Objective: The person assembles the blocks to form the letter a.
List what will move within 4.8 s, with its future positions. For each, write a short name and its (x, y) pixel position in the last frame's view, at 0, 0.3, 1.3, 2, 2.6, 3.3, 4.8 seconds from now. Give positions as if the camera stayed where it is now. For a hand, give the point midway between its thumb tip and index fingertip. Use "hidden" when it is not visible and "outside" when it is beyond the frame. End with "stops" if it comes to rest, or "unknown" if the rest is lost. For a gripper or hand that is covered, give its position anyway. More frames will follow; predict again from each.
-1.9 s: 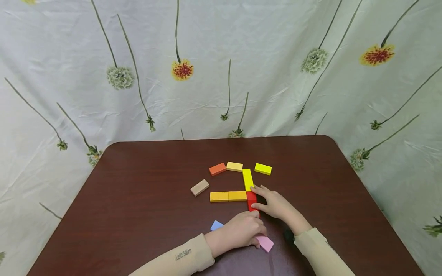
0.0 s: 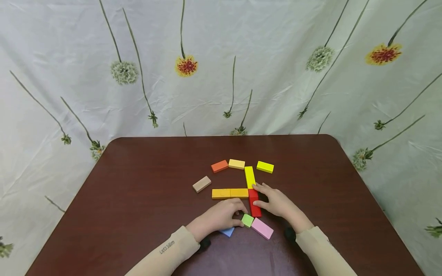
blue rectangular block: (225, 231) (225, 231) (211, 224) (199, 204) (204, 202) stops
tan wooden block: (202, 184) (202, 184) (202, 184) (202, 184) (202, 184) (202, 183) (208, 211)
left hand: (237, 220) (236, 217) (205, 224) (195, 202) (200, 198) (197, 195) (198, 210)

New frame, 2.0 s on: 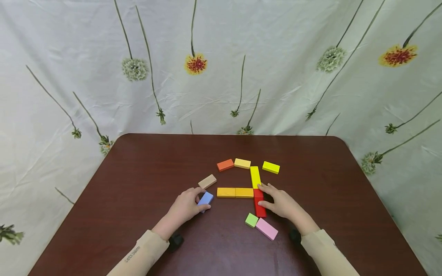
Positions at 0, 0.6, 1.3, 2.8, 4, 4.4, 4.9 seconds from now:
tan wooden block: (207, 182) (207, 182) (207, 181) (213, 209) (216, 228) stops

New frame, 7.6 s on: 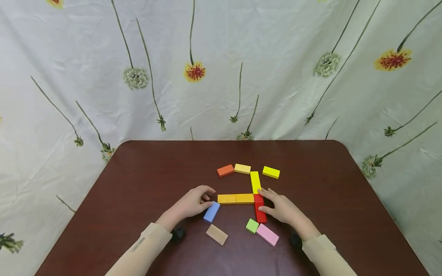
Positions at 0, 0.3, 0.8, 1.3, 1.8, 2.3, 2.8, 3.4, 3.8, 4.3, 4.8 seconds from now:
yellow rectangular block: (271, 172) (271, 172) (271, 172) (271, 172) (271, 172) (271, 172) (271, 172) (271, 172) (272, 172) (260, 187) (239, 235)
left hand: (205, 198) (203, 212) (207, 234) (207, 228) (205, 214) stops
right hand: (251, 200) (250, 200) (251, 199) (250, 200) (250, 200) (250, 199) (261, 181) (267, 174) (269, 175) (257, 191) (237, 237)

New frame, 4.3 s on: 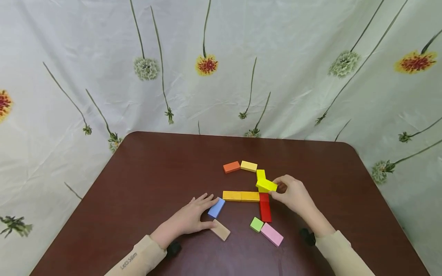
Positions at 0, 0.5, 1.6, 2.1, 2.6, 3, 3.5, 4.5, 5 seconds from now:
yellow rectangular block: (267, 186) (243, 233) stops
right hand: (263, 189) (240, 234) (237, 238) (236, 236) (238, 232) (250, 224) (249, 226) (251, 227) (264, 236)

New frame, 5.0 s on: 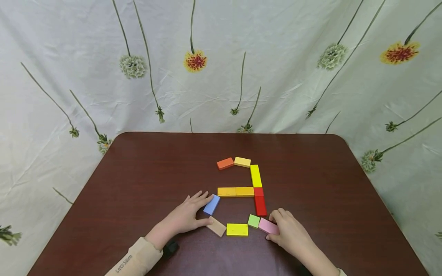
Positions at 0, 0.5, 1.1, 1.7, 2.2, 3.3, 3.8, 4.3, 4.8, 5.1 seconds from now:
right hand: (260, 230) (260, 229) (260, 225) (253, 196) stops

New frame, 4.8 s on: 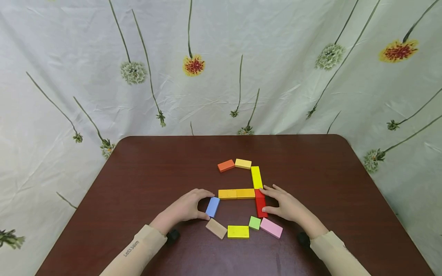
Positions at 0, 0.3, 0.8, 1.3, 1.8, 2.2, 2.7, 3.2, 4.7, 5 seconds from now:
left hand: (204, 206) (203, 206) (203, 206) (203, 206) (203, 205) (207, 220) (208, 229) (209, 228) (231, 233) (232, 235)

